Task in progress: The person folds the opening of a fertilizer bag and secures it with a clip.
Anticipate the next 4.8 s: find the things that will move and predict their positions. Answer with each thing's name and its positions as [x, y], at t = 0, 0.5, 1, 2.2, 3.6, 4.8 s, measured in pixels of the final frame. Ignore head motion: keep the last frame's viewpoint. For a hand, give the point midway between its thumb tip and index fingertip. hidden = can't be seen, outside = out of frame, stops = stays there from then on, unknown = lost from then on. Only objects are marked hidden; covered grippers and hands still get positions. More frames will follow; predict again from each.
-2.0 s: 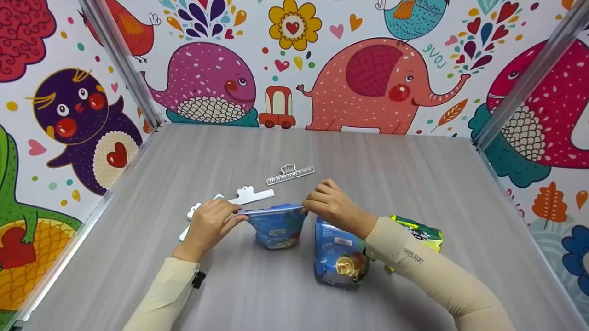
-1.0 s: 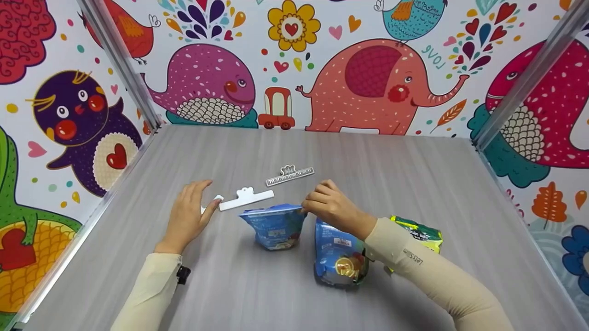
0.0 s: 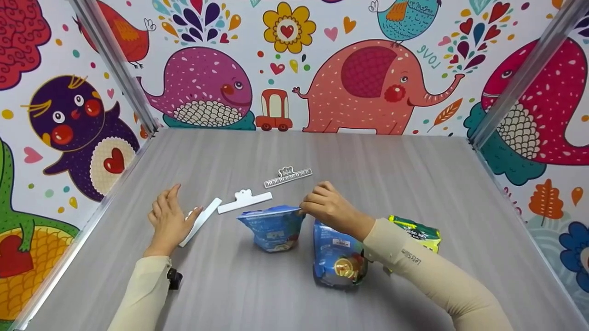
pale blue plastic clip: [200, 221] [200, 221] [200, 218] [201, 217] [194, 204] [219, 189]
left hand: [189, 202] [186, 209] [190, 215] [196, 225] [190, 205] [214, 192]

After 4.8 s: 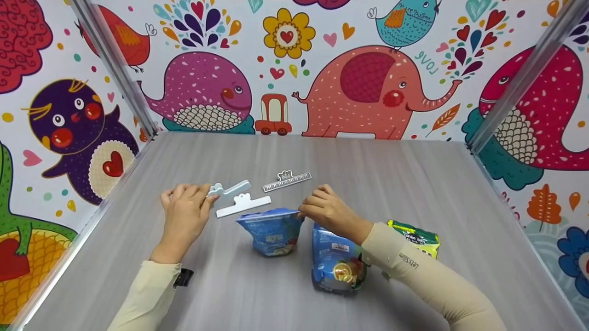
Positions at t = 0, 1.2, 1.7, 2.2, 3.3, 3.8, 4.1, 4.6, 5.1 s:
pale blue plastic clip: [218, 192] [242, 199] [246, 202] [249, 209] [260, 215] [264, 214] [268, 214] stops
left hand: [213, 195] [236, 202] [244, 207] [247, 214] [258, 220] [262, 219] stops

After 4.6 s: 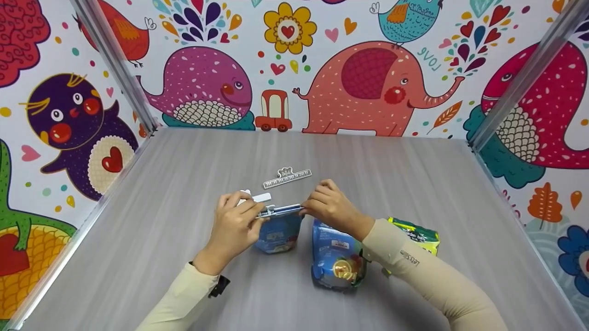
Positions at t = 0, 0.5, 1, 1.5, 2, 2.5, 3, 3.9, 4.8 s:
left hand: [265, 215] [266, 217] [268, 217] [253, 219] [245, 224] [245, 225] [245, 227] [246, 220] [247, 217]

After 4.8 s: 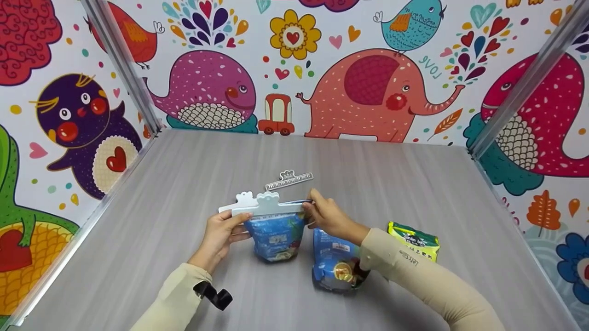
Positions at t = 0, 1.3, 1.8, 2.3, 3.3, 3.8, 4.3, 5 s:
blue fertilizer bag: [276, 236] [273, 242] [268, 248] [265, 253] [265, 255] [267, 253] [273, 256] [273, 256]
pale blue plastic clip: [268, 205] [269, 208] [267, 213] [265, 216] [265, 222] stops
left hand: [249, 218] [247, 216] [246, 221] [244, 224] [245, 234] stops
right hand: [303, 211] [300, 219] [299, 224] [297, 226] [292, 232] [292, 239] [292, 238] [298, 226]

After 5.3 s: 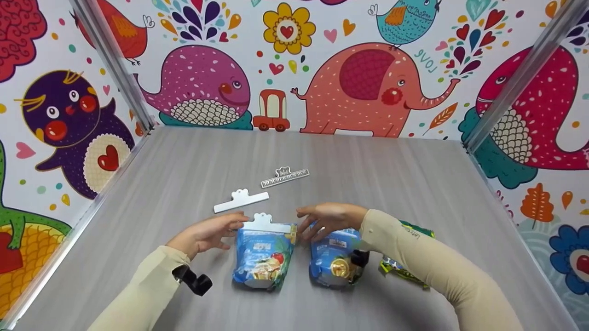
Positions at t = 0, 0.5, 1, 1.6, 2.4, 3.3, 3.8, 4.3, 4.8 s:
left hand: [245, 221] [264, 207] [280, 189] [303, 195] [316, 208] stops
right hand: [297, 218] [312, 205] [333, 190] [349, 193] [348, 207] [347, 210] [345, 213] [342, 219] [343, 220]

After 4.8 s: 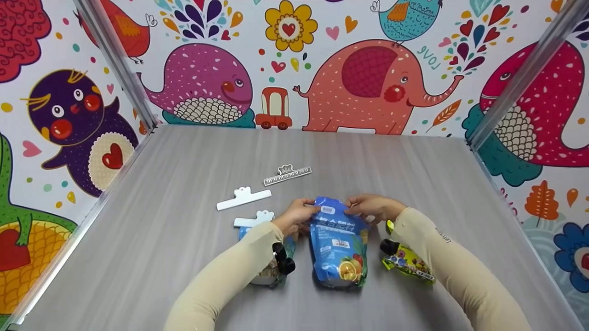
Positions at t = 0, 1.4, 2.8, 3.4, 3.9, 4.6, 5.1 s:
blue fertilizer bag: [339, 242] [340, 239] [342, 223] [341, 216] [339, 208] [337, 204] [336, 204]
left hand: [318, 210] [321, 205] [322, 191] [321, 186] [318, 183] [315, 181] [313, 185]
right hand: [345, 217] [346, 209] [349, 194] [348, 188] stops

